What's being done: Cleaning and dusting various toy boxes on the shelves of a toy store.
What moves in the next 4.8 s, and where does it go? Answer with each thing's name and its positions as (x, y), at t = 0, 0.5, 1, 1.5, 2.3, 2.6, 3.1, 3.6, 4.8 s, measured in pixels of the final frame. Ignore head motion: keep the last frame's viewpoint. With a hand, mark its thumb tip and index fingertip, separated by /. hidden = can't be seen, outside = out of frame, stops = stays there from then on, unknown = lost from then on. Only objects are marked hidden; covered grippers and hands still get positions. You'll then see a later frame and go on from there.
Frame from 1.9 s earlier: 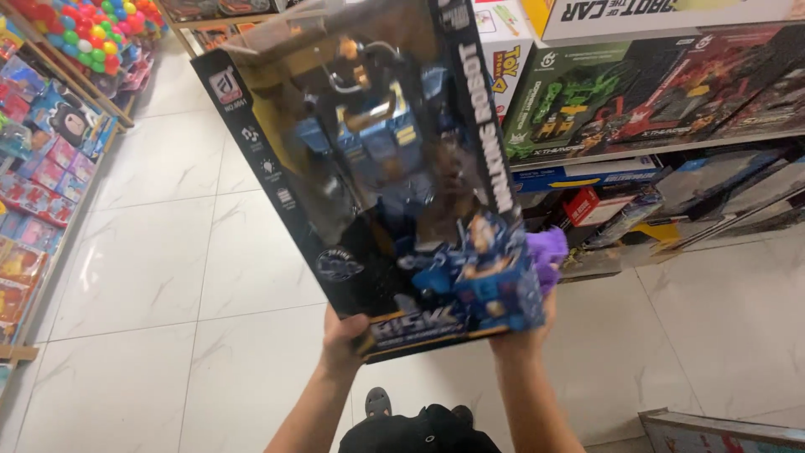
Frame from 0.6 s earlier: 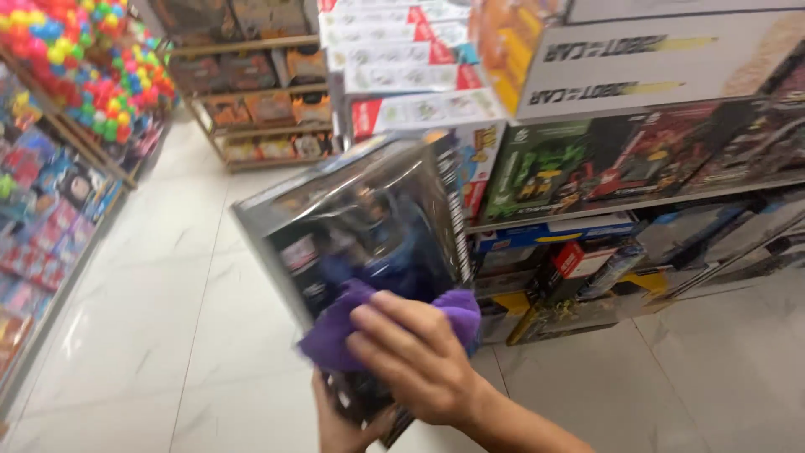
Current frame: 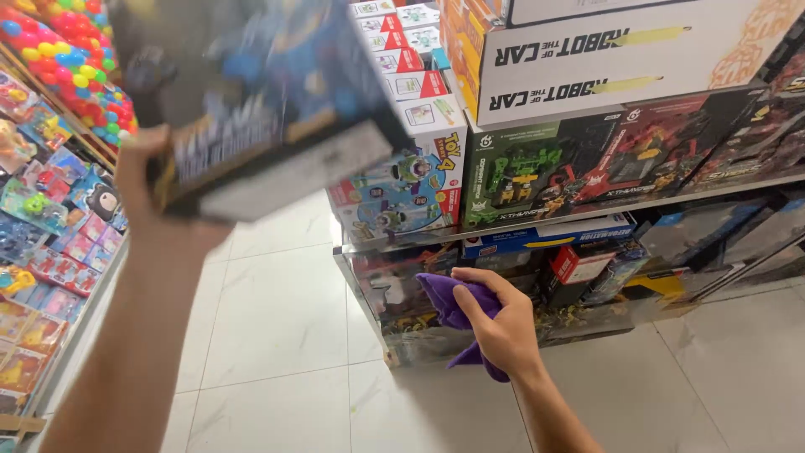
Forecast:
black Walking Robot toy box: (252, 88) outside (356, 18) (390, 63) stops
purple cleaning cloth: (465, 315) (469, 315) (436, 295) (451, 219) (487, 234) (521, 267) (522, 288) (459, 272) (445, 376)
Toy Story 4 Buzz Lightyear box: (402, 176) (402, 176) (402, 176) (402, 176) (419, 170) (451, 280) (480, 301) (466, 313) (375, 318)
left hand: (161, 145)/(209, 134) outside outside/(308, 29) (247, 57)/(267, 69) (365, 245)/(318, 169) (385, 316)/(366, 282) (446, 371)/(444, 338) (443, 386)/(416, 347) (373, 402)/(370, 363)
right hand: (458, 291)/(457, 273) (467, 295)/(469, 286) (440, 273)/(443, 269) (447, 190)/(475, 164) (492, 206)/(517, 179) (543, 246)/(547, 218) (515, 318)/(538, 272) (461, 314)/(467, 275) (453, 349)/(438, 333)

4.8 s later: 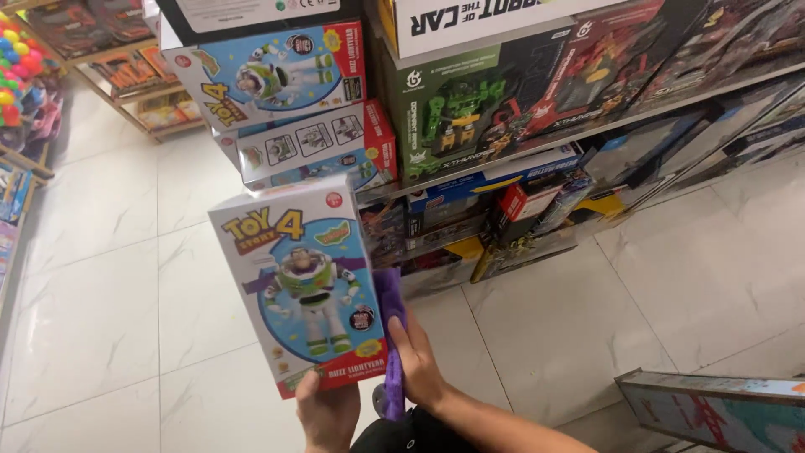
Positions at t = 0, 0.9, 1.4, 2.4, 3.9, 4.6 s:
purple cleaning cloth: (392, 337) (377, 234) (402, 298) (462, 338) (442, 307) (403, 205)
Toy Story 4 Buzz Lightyear box: (306, 287) (371, 314) (332, 371) (399, 247) (371, 264) (387, 277)
left hand: (316, 375)/(315, 332) (381, 373)/(313, 338) (304, 435)/(261, 380) (371, 341)/(364, 319) (335, 310)/(345, 276) (363, 321)/(343, 271)
right hand: (398, 308)/(383, 292) (398, 267)/(376, 239) (388, 274)/(376, 269) (442, 284)/(434, 240) (424, 301)/(433, 259) (397, 245)/(393, 207)

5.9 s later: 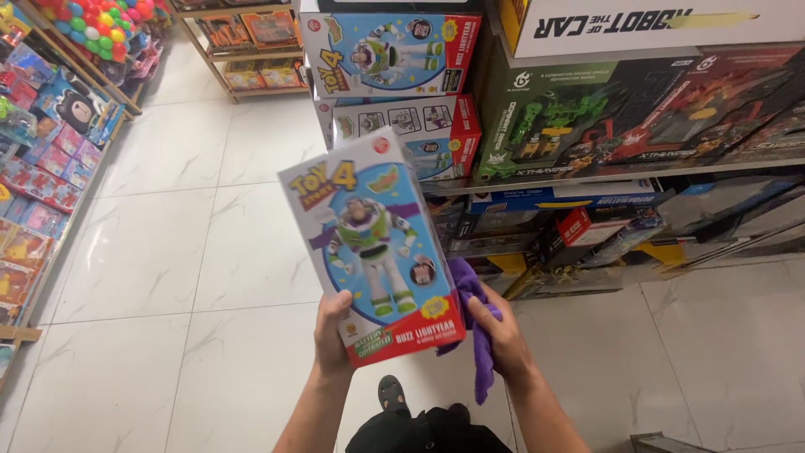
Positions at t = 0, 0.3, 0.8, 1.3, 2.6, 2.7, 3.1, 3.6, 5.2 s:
purple cleaning cloth: (473, 321) (477, 320) (470, 326) (469, 336) (387, 141) (378, 138) (343, 147) (358, 204) (484, 324)
Toy Story 4 Buzz Lightyear box: (371, 245) (377, 244) (360, 206) (378, 100) (253, 57) (259, 56) (213, 69) (238, 80) (386, 130)
Toy Story 4 Buzz Lightyear box: (415, 136) (415, 136) (415, 136) (415, 136) (415, 136) (415, 136) (283, 112) (311, 156) (440, 281)
left hand: (348, 297)/(370, 267) (358, 299)/(366, 261) (339, 269)/(317, 209) (342, 125)/(341, 37) (217, 99)/outside (221, 96)/outside (183, 116)/(148, 4) (211, 127)/(184, 20) unknown
right hand: (472, 299)/(450, 282) (479, 318)/(463, 282) (466, 316)/(460, 293) (460, 322)/(464, 299) (388, 177)/(387, 113) (380, 173)/(378, 113) (353, 176)/(344, 111) (382, 215)/(364, 167) (499, 275)/(477, 254)

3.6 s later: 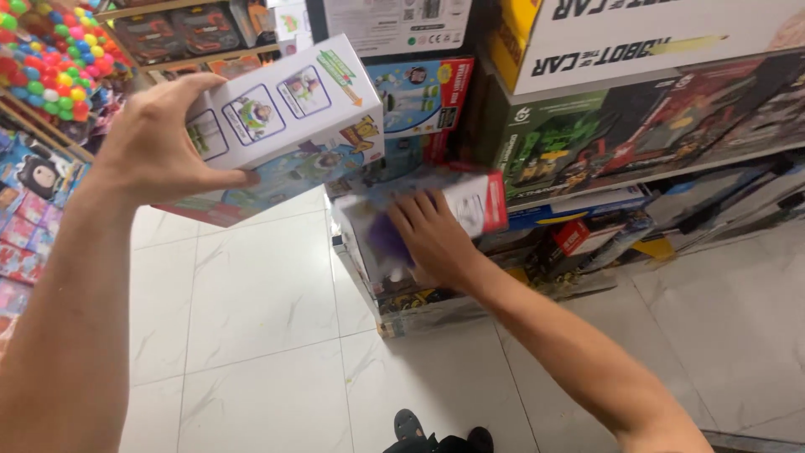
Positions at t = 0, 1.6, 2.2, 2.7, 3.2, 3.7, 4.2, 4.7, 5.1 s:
purple cleaning cloth: (390, 237) (527, 344) (506, 330) (512, 313) (510, 312) (451, 317) (438, 289) (486, 286) (554, 250)
Toy Story 4 Buzz Lightyear box: (274, 132) (444, 175) stops
Toy Story 4 Buzz Lightyear box: (425, 224) (473, 312) (460, 303) (467, 285) (455, 304) (451, 287) (434, 300) (435, 286) (491, 308)
right hand: (412, 245)/(394, 201) (537, 294)/(508, 274) (508, 277)/(483, 261) (514, 265)/(491, 244) (499, 267)/(482, 246) (444, 315)/(449, 268) (425, 294)/(421, 256) (466, 332)/(482, 285) (556, 234)/(535, 217)

